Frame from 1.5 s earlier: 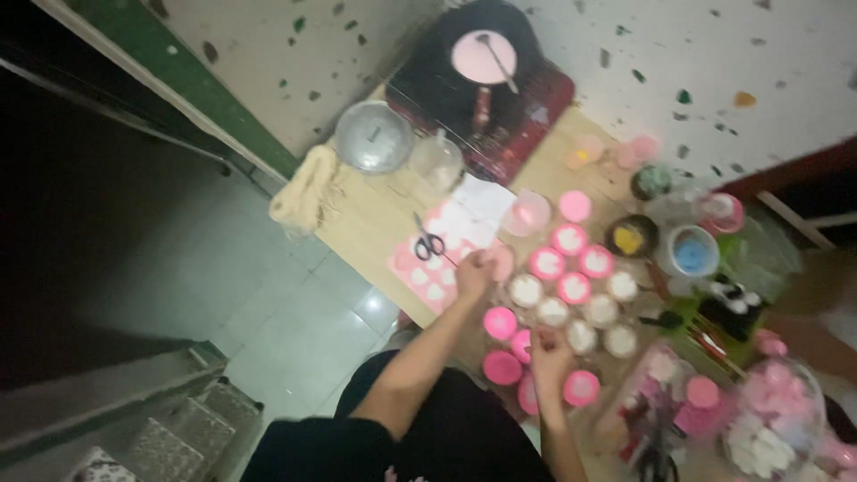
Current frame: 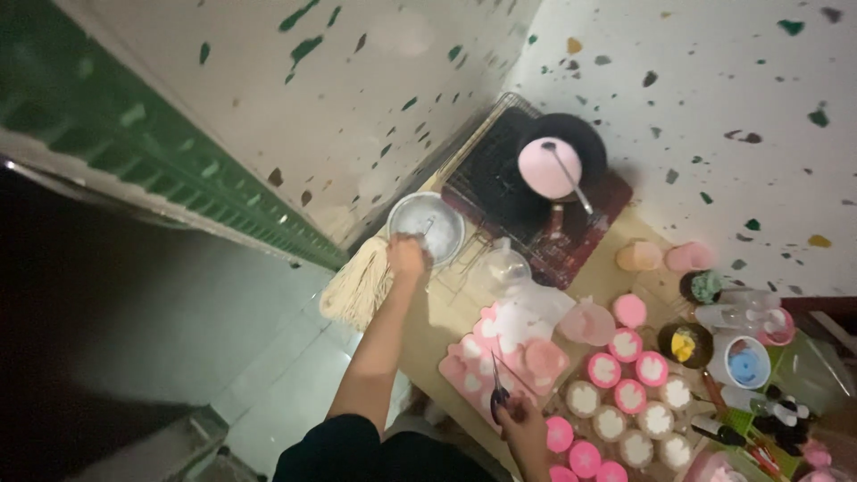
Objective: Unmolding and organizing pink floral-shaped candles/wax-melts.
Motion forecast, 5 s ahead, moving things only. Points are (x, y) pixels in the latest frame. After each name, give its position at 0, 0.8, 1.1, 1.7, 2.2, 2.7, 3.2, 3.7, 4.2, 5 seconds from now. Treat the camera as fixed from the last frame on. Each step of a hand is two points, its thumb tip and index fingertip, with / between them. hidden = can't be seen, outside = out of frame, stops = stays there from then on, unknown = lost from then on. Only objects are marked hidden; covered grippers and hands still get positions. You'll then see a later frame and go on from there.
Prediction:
small black-handled scissors: (498, 388) (460, 272) (466, 279) (430, 342) (425, 342) (422, 340) (417, 341) (424, 355) (422, 392) (419, 415)
skein of cream wick string: (359, 281) (356, 264) (356, 256) (354, 257) (355, 254) (355, 252) (355, 250) (362, 255) stops
left hand: (425, 251)/(420, 240) (438, 264)/(443, 265) (436, 270)/(441, 272) (445, 288)/(444, 291) (441, 291)/(445, 296) (427, 296)/(449, 299) (420, 292)/(453, 298) (427, 319)/(457, 323) (433, 357)/(463, 367) (443, 358)/(474, 353)
right hand: (497, 406)/(503, 406) (449, 271)/(466, 270) (455, 275)/(462, 274) (417, 340)/(420, 348) (418, 337)/(411, 358) (415, 337)/(409, 354) (409, 335)/(407, 355) (415, 356)/(410, 379) (422, 394)/(412, 400) (424, 405)/(403, 419)

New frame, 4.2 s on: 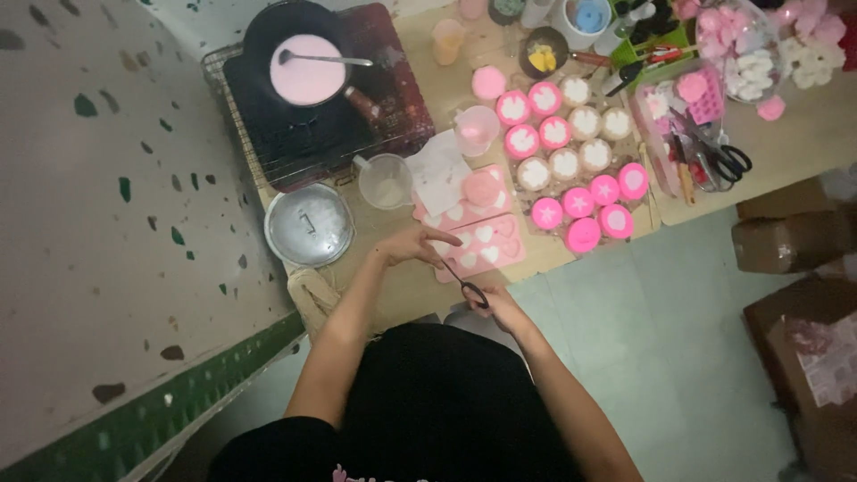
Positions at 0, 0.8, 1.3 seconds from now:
small black-handled scissors: (465, 285) (482, 294) (451, 284)
left hand: (439, 269)/(460, 244) (445, 250)/(454, 218) (439, 234)/(440, 210)
right hand: (466, 289)/(467, 299) (475, 289)/(478, 311) (445, 290)/(451, 286)

